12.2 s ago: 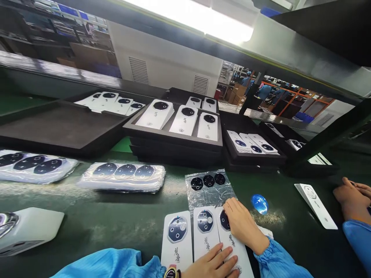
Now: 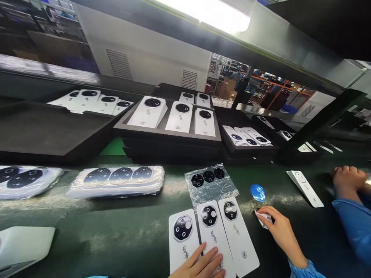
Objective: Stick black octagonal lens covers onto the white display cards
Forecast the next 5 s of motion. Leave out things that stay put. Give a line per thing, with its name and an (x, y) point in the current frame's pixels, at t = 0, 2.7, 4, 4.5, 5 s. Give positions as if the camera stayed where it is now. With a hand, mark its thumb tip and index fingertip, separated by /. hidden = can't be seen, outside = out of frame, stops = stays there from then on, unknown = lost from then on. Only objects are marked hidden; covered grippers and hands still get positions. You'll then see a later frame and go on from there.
small white wiping cloth: (264, 219) (167, 206) (232, 213) stops
right hand: (256, 211)/(257, 214) (158, 206)/(159, 213) (238, 216)/(229, 215) stops

